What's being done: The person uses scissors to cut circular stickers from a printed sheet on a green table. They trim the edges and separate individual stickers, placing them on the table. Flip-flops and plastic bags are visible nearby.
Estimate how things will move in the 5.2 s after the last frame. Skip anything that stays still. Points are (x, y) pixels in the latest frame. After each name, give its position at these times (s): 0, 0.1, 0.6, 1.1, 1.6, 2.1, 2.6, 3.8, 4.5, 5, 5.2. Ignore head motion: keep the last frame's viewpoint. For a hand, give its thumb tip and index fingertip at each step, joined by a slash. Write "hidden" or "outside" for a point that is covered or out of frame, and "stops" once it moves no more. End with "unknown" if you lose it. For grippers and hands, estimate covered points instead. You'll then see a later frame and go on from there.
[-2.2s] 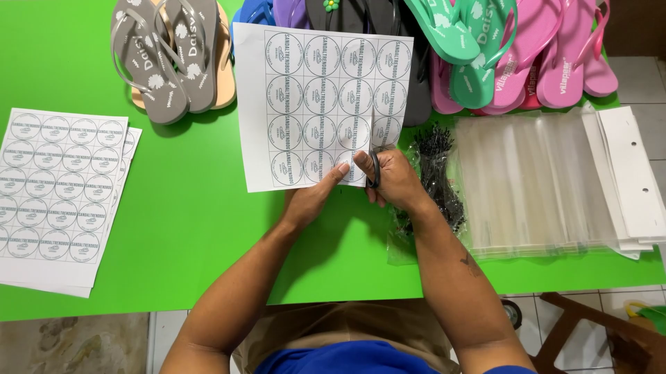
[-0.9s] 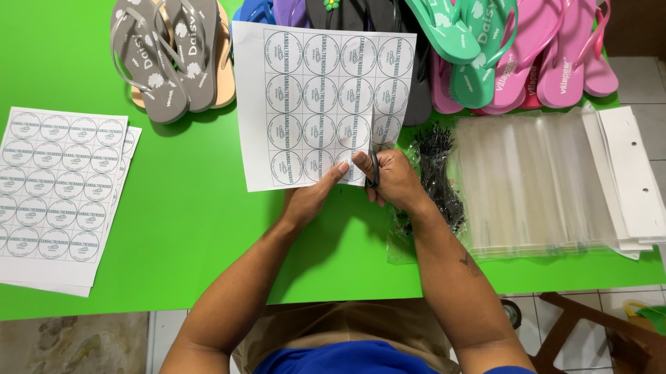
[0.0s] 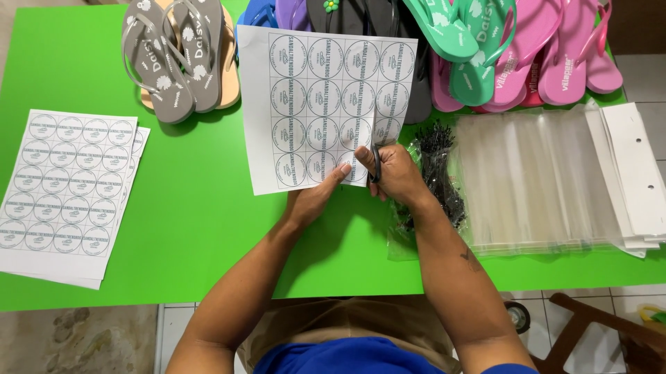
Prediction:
printed sticker sheet: (323, 109) (322, 109) (323, 115) (320, 117) (325, 118) (325, 118) (324, 118) (333, 119) stops
left hand: (355, 144)/(346, 143) (354, 148)/(346, 149) (352, 159)/(347, 157) (350, 163)/(345, 156) (358, 168)/(342, 146) (357, 153)/(352, 148) (357, 154)/(351, 148) (363, 162)/(353, 150) (357, 159)/(353, 148) (364, 164)/(350, 150) (362, 164)/(352, 152)
right hand: (354, 146)/(373, 184) (355, 145)/(374, 186) (354, 150)/(375, 189) (353, 153)/(375, 190) (360, 147)/(377, 186) (358, 145)/(376, 187) (358, 145)/(376, 187) (368, 140)/(380, 180) stops

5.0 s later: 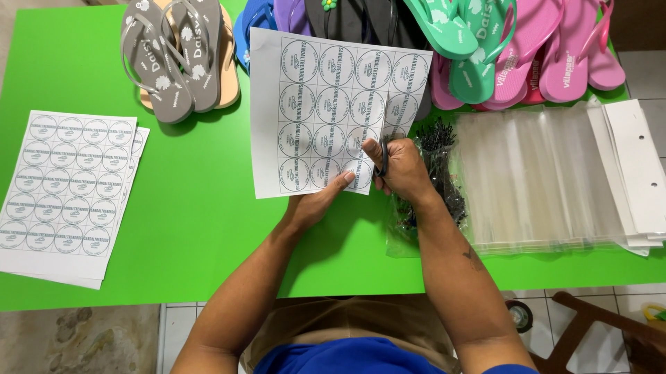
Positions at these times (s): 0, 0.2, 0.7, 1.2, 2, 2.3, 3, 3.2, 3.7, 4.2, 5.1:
printed sticker sheet: (330, 114) (330, 114) (330, 114) (337, 117) (337, 117) (336, 118) (336, 117) (342, 119) stops
black-handled scissors: (383, 140) (383, 140) (382, 140) (392, 137) (391, 137) (391, 137) (391, 137) (400, 133) stops
left hand: (361, 161)/(348, 148) (359, 161)/(350, 149) (359, 162)/(347, 152) (361, 162)/(353, 151) (362, 162)/(355, 150) (359, 155)/(355, 151) (370, 163)/(352, 157) (368, 175)/(353, 170) (369, 172)/(360, 172) (373, 171)/(360, 167) (372, 176)/(353, 170)
right hand: (364, 138)/(379, 180) (364, 138)/(379, 180) (362, 138)/(378, 181) (371, 130)/(382, 178) (370, 129)/(381, 178) (368, 130)/(380, 178) (369, 131)/(381, 177) (380, 126)/(387, 173) stops

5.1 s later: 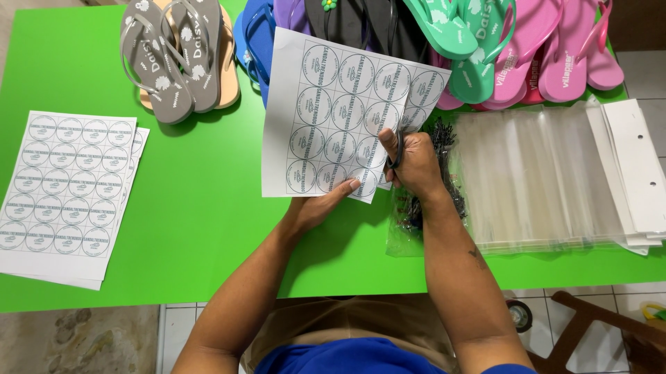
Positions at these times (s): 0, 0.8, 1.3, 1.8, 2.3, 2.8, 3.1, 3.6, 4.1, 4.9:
printed sticker sheet: (341, 119) (345, 122) (344, 122) (334, 121) (320, 145) (315, 154) (315, 162) stops
black-handled scissors: (400, 133) (407, 130) (407, 130) (399, 133) (378, 149) stops
left hand: (371, 176)/(352, 170) (370, 184)/(358, 180) (368, 184)/(359, 181) (226, 144)/(272, 113) (242, 146)/(275, 134) (297, 153)/(288, 147) (301, 160)/(291, 146) (301, 160)/(291, 147) (301, 161)/(290, 149) (303, 168)/(293, 155)
right hand: (380, 126)/(389, 172) (391, 121)/(393, 169) (389, 121)/(393, 170) (377, 131)/(386, 166) (357, 153)/(374, 175) (350, 159)/(370, 182) (355, 155)/(374, 180) stops

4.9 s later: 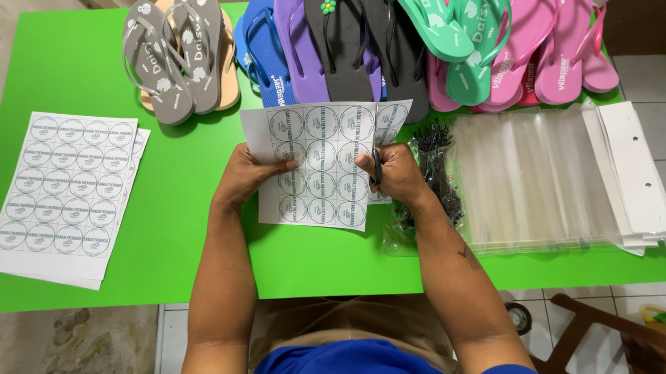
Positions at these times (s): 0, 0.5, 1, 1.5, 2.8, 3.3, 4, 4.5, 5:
printed sticker sheet: (312, 164) (312, 164) (240, 142) (241, 157) (234, 163) stops
black-handled scissors: (375, 152) (375, 151) (389, 135) (431, 124) (431, 123) (399, 131) (394, 130) (394, 133) (407, 127)
strip of four round stickers: hidden hidden (372, 149) (372, 149) (362, 138) (304, 118) (310, 129) (301, 131) (288, 127)
left hand: (302, 168)/(292, 156) (301, 168)/(292, 155) (228, 138)/(217, 136) (195, 152)/(169, 128) (353, 119)/(349, 120) (276, 119)/(280, 123) (337, 133)/(331, 151) (349, 130)/(342, 149) (332, 127)/(332, 141)
right hand: (354, 155)/(372, 180) (353, 155)/(371, 181) (368, 139)/(364, 162) (411, 115)/(397, 108) (428, 115)/(399, 104) (367, 131)/(378, 118) (361, 139)/(382, 119) (361, 139)/(378, 120) (390, 123)/(370, 112)

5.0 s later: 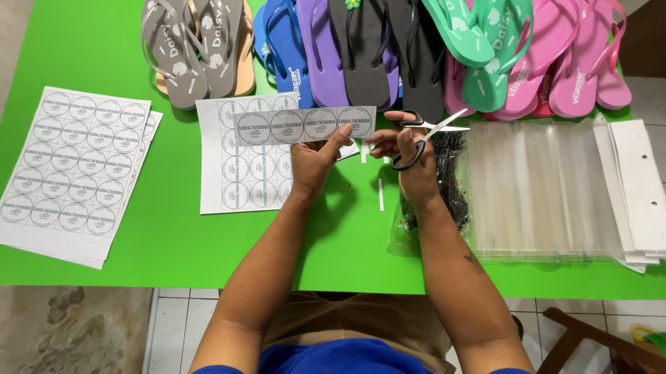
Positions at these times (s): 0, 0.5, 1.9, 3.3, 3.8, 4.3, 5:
black-handled scissors: (425, 133) (421, 133) (428, 130) (414, 141) (362, 168) stops
strip of four round stickers: (306, 125) (302, 122) (299, 126) (323, 129) (294, 126) (307, 128) (309, 128)
left hand: (349, 127)/(347, 141) (346, 119)/(347, 140) (342, 127)/(341, 140) (366, 136)/(356, 151) (337, 125)/(341, 132) (347, 132)/(349, 133) (349, 133)/(351, 134)
right hand: (409, 128)/(388, 115) (401, 126)/(381, 118) (414, 125)/(387, 121) (379, 139)/(380, 147) (348, 169)/(347, 189) (347, 166)/(351, 195) (349, 165)/(354, 196)

